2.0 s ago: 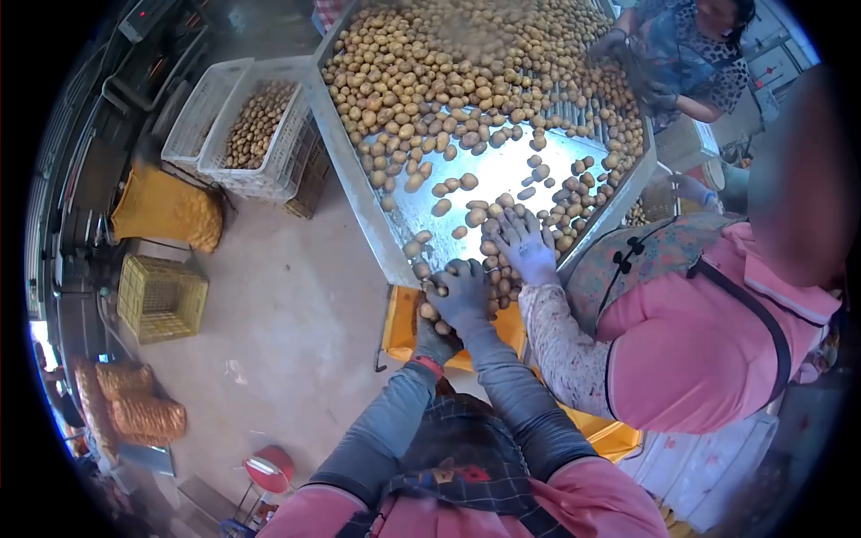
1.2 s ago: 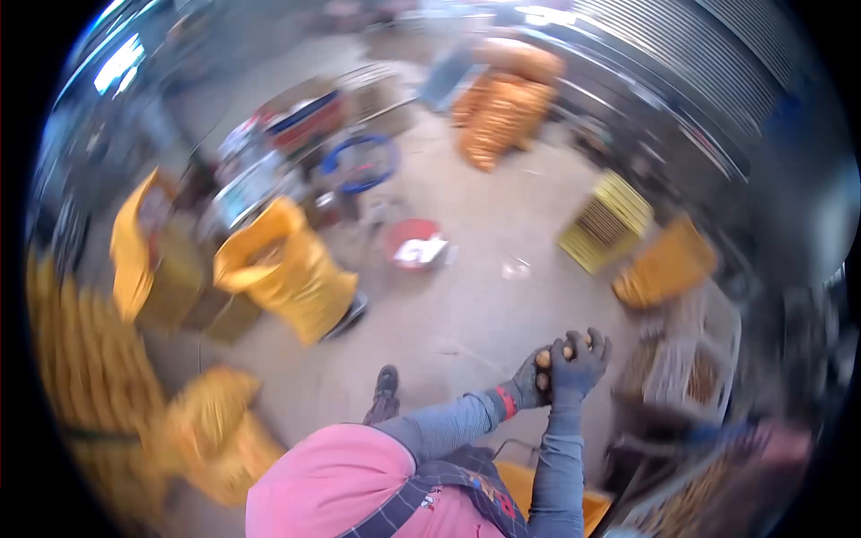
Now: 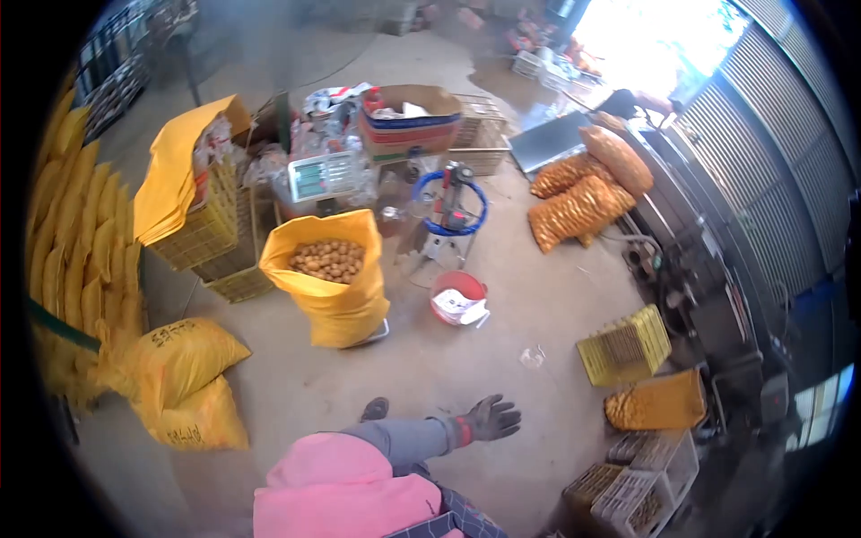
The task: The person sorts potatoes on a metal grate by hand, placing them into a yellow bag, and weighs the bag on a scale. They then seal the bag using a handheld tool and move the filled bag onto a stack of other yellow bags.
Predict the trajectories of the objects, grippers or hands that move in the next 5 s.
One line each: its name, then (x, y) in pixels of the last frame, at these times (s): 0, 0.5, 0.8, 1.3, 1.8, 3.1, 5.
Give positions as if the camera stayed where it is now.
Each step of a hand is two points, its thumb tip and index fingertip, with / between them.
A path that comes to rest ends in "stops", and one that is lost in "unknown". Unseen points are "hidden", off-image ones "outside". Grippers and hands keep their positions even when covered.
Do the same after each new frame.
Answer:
handful of potatoes: hidden hidden hidden outside outside (340, 256) hidden
left hand: (503, 396)/(515, 405) outside outside outside outside (321, 258)/(323, 247) (238, 333)/(255, 338)
right hand: (526, 530)/(522, 530) outside outside outside outside (332, 238)/(325, 232) (489, 279)/(486, 286)

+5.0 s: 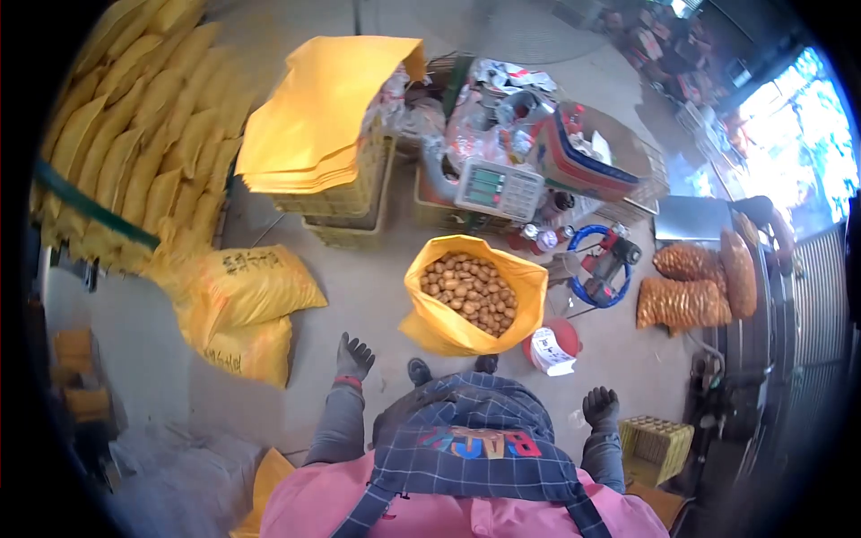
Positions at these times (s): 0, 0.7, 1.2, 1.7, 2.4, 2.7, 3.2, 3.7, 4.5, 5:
yellow woven potato bag: (474, 297) (479, 297) (505, 288) (543, 258) (543, 260) (528, 263) (506, 267) (478, 280) (436, 281) (421, 293)
red and black handheld bag stitcher: (608, 265) (608, 265) (608, 265) (613, 258) (633, 269) (620, 259) (596, 252) (562, 262) (494, 266) (458, 268)
left hand: (343, 334)/(358, 338) (381, 303)/(377, 296) (477, 281)/(476, 230) (573, 269)/(561, 260) (566, 268)/(564, 259) (563, 275)/(559, 271) (565, 281)/(564, 274) (409, 290)/(417, 282) (421, 308)/(404, 267) (419, 310)/(391, 279)
right hand: (612, 390)/(608, 397) (565, 276)/(564, 274) (620, 295)/(620, 294) (606, 260)/(608, 271) (635, 280)/(630, 277) (620, 274)/(617, 268) (598, 270)/(596, 262) (560, 269)/(561, 267) (501, 283)/(501, 283) (465, 287)/(463, 286)

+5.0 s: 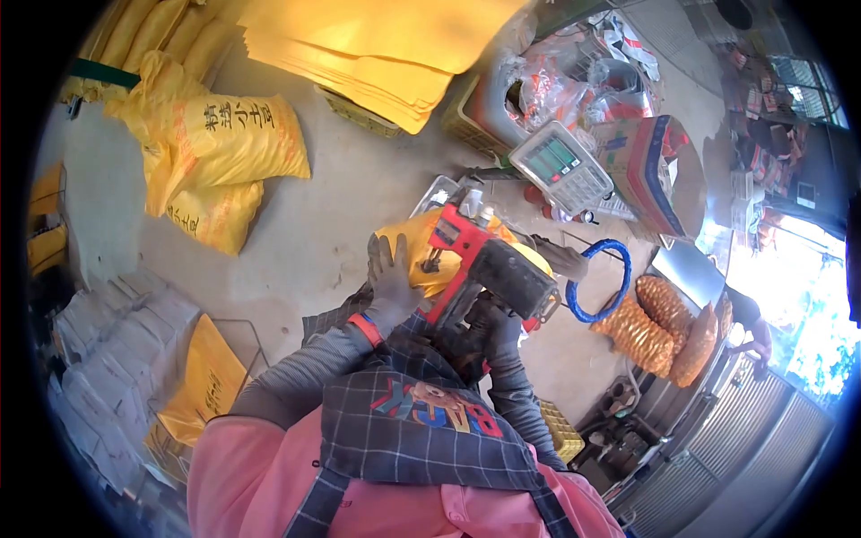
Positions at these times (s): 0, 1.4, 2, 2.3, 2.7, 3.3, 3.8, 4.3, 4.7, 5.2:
yellow woven potato bag: (425, 253) (460, 267) (460, 267) (460, 267) (460, 267) (460, 265) (474, 266) (443, 275) (365, 306) (193, 231)
red and black handheld bag stitcher: (487, 273) (620, 291) (609, 290) (612, 289) (606, 288) (608, 286) (608, 286) (608, 286) (608, 286) hidden
left hand: (418, 288)/(399, 237) (347, 349)/(331, 343) (400, 333)/(388, 324) (401, 335)/(385, 324) (438, 325)/(418, 309) (395, 282)/(408, 268) (405, 260)/(412, 260) (383, 264)/(389, 285) (292, 318)/(292, 329) (99, 319)/(98, 298)
right hand: (485, 304)/(482, 297) (627, 287)/(628, 289) (579, 311)/(586, 314) (584, 310)/(586, 315) (581, 310)/(583, 314) (540, 301)/(537, 285) (536, 306)/(541, 291) (521, 306)/(512, 316) (406, 367)/(393, 381) (49, 228)/(48, 218)

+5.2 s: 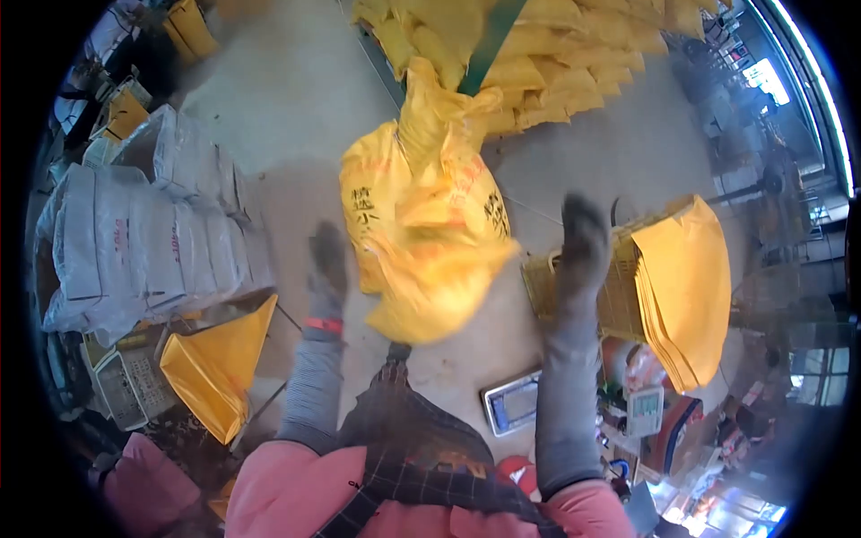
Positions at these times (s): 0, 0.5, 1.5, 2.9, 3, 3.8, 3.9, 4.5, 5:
left hand: (307, 246)/(324, 225) (335, 441)/(333, 436) outside outside outside outside outside outside outside
right hand: (587, 226)/(579, 204) (487, 390)/(484, 383) (458, 472)/(459, 466) outside outside outside outside outside outside

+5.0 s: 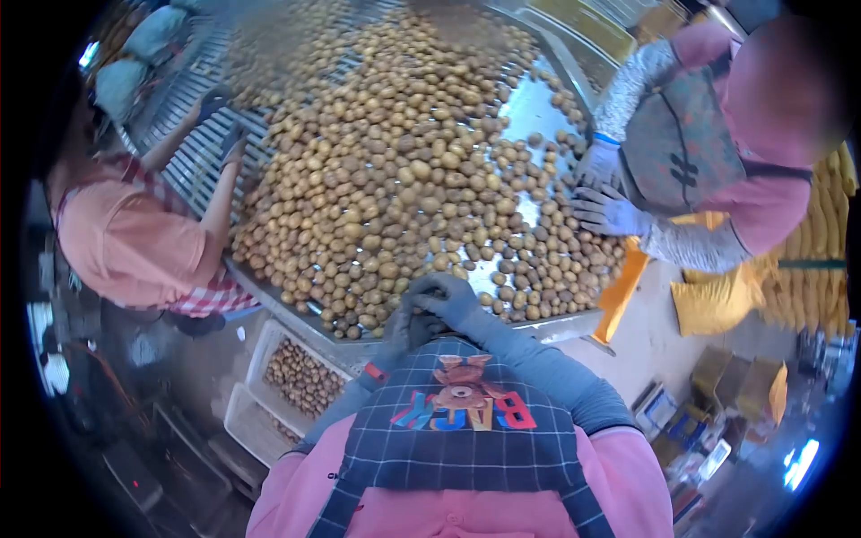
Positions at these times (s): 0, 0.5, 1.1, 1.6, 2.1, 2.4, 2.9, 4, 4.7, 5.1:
left hand: (399, 297)/(435, 290) (408, 310)/(407, 296) (423, 304)/(400, 282) (398, 322)/(382, 269) (378, 240)/(369, 217) (416, 302)/(389, 266) (382, 318)/(346, 291) (395, 314)/(393, 301) (455, 291)/(453, 271) (351, 230)/(333, 207)
right hand: (415, 305)/(410, 290) (420, 305)/(415, 287) (433, 312)/(420, 286) (497, 322)/(488, 297) (494, 286)/(493, 263) (502, 227)/(514, 216) (524, 251)/(530, 228) (478, 260)/(479, 250) (435, 180)/(434, 164) (459, 271)/(454, 249)

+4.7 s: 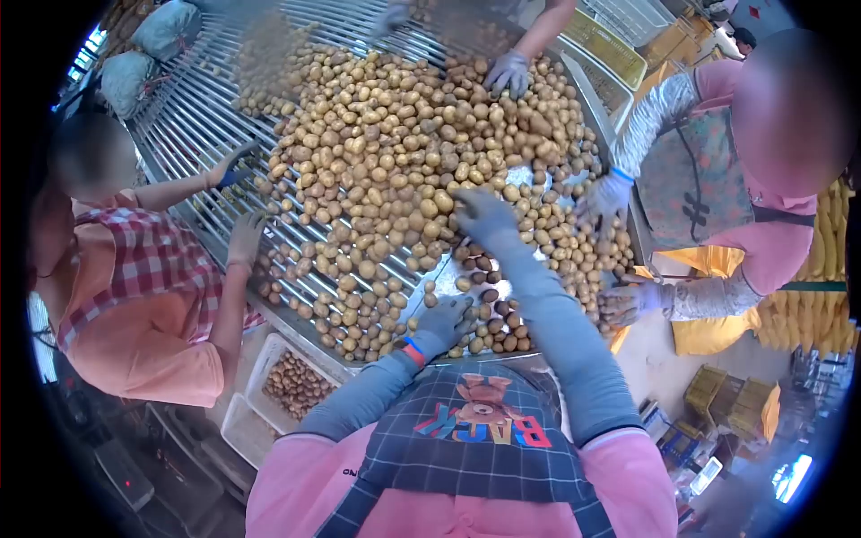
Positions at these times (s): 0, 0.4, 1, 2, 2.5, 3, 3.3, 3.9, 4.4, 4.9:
a few small potatoes: hidden hidden (416, 310) (363, 377) (276, 490) hidden hidden hidden hidden hidden
left hand: (470, 322)/(469, 301) (369, 257)/(351, 233) (411, 296)/(432, 280) (344, 363)/(364, 347) (268, 486)/(265, 488) (254, 397)/(246, 398) (319, 289)/(287, 275) (374, 339)/(346, 301) (468, 293)/(463, 270) (434, 353)/(424, 320)
right hand: (459, 212)/(457, 194) (475, 301)/(471, 279) (480, 277)/(484, 259) (418, 344)/(411, 318) (441, 319)/(437, 308) (364, 388)/(342, 367) (469, 342)/(454, 316) (512, 329)/(513, 303) (539, 307)/(543, 288) (501, 325)/(503, 318)

